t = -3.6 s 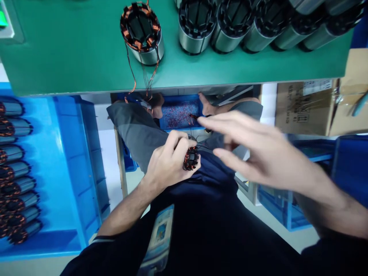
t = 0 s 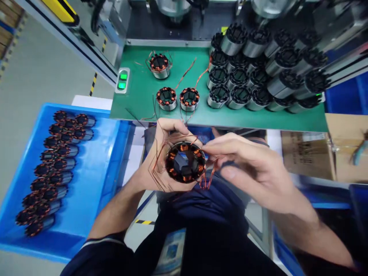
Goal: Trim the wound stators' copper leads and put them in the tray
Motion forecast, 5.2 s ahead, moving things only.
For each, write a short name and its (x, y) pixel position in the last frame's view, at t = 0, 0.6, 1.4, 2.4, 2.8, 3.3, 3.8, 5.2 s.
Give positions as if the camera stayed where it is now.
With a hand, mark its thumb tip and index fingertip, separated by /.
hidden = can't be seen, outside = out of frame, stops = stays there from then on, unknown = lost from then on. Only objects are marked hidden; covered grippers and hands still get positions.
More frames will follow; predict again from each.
copper-wound stator: (185, 162) (195, 165) (209, 167) (210, 188) (208, 202) (206, 178) (203, 179) (220, 192)
left hand: (202, 190)/(185, 138) (196, 176)/(209, 159) (222, 191)/(218, 159) (227, 211)/(221, 166) (228, 222)/(224, 184) (227, 202)/(214, 163) (216, 184)/(211, 167) (229, 207)/(235, 188)
right hand: (217, 169)/(202, 146) (247, 206)/(246, 203) (225, 184)/(228, 186) (237, 175)/(230, 175) (236, 191)/(240, 184) (246, 203)/(233, 199) (246, 181)/(237, 153) (263, 200)/(260, 187)

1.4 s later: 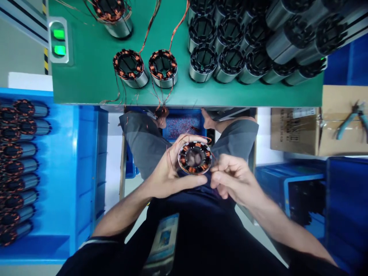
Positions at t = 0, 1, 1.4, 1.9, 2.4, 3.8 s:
copper-wound stator: (194, 157) (196, 180) (193, 199) (189, 173) (188, 172) (207, 185)
left hand: (207, 189)/(203, 148) (214, 204)/(207, 157) (214, 219)/(208, 182) (213, 198)/(196, 157) (203, 176)/(196, 159) (216, 201)/(223, 181)
right hand: (211, 176)/(215, 176) (225, 166)/(218, 165) (224, 187)/(229, 177) (235, 200)/(220, 197) (236, 172)/(226, 141) (256, 201)/(251, 180)

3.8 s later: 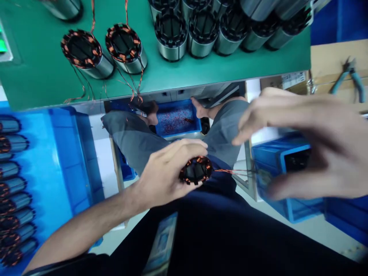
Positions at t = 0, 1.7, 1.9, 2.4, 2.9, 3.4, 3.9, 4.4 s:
copper-wound stator: (196, 170) (49, 65) stops
copper-wound stator: (63, 8) hidden (4, 67) (166, 158) (163, 161) (159, 159) (151, 138) (180, 145)
left hand: (207, 185)/(211, 163) outside (51, 109)/(8, 80) (197, 177)/(133, 120) (175, 199)/(172, 138) (186, 183)/(151, 138) (158, 148)/(161, 129) (183, 172)/(187, 131)

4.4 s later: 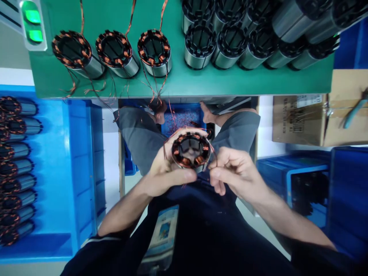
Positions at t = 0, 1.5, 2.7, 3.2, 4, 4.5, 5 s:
copper-wound stator: (191, 152) (188, 178) (195, 178) (207, 162) (209, 166) (210, 169) (187, 163)
left hand: (201, 183)/(204, 141) (204, 184)/(201, 161) (207, 181)/(209, 163) (166, 177)/(192, 187) (223, 196)/(230, 197) (210, 179)/(226, 179) (198, 169)/(195, 163)
right hand: (213, 176)/(217, 172) (219, 163)/(221, 156) (206, 167)/(199, 162) (218, 174)/(228, 181) (234, 203)/(235, 211) (238, 192)/(233, 187) (288, 141)/(290, 138)

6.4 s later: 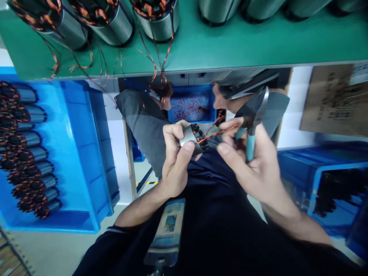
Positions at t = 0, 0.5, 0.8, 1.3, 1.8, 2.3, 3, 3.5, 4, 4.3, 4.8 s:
copper-wound stator: (194, 140) (188, 135) (186, 138) (179, 136) (167, 126) (185, 149) (182, 148) (180, 148) (183, 148) (189, 150) (187, 145)
teal-handled wire cutters: (253, 124) (225, 160) (221, 161) (210, 150) (177, 119) (211, 154) (219, 160) (216, 154) (217, 156) (217, 152) (218, 146)
left hand: (191, 145)/(182, 141) (188, 147)/(184, 137) (191, 152)/(181, 144) (184, 146)/(177, 140) (172, 123)/(168, 122) (172, 154)/(181, 130) (185, 164)/(185, 132) (177, 155)/(180, 138) (185, 156)/(183, 142) (180, 142)/(186, 143) (179, 135)/(183, 135)
right hand: (221, 150)/(220, 135) (223, 168)/(208, 137) (219, 170)/(204, 141) (200, 156)/(192, 143) (176, 121)/(181, 130) (192, 165)/(192, 160) (215, 162)/(197, 143) (214, 155)/(197, 133) (213, 155)/(196, 132) (210, 156)/(198, 133) (215, 148)/(200, 127)

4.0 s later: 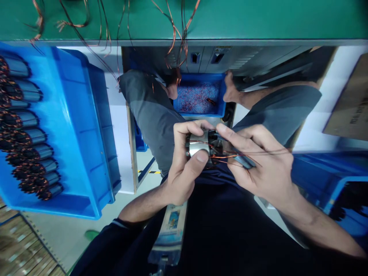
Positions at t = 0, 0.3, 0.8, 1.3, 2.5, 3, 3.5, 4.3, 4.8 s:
copper-wound stator: outside outside outside outside outside outside outside (206, 157) (206, 136)
copper-wound stator: (201, 146) (208, 148) (204, 142) (204, 142) (96, 152) (29, 126) hidden hidden hidden
teal-handled wire cutters: (237, 157) (237, 151) (236, 144) (241, 153) hidden hidden (200, 152) (275, 159) (282, 134)
left hand: (206, 157)/(200, 138) (198, 138)/(203, 139) (197, 128)/(199, 128) (207, 142)/(200, 128) (90, 157)/(98, 137) (46, 129)/(26, 114) unknown
right hand: (231, 154)/(220, 127) (228, 156)/(219, 127) (232, 147)/(221, 120) (235, 153)/(220, 125) unknown

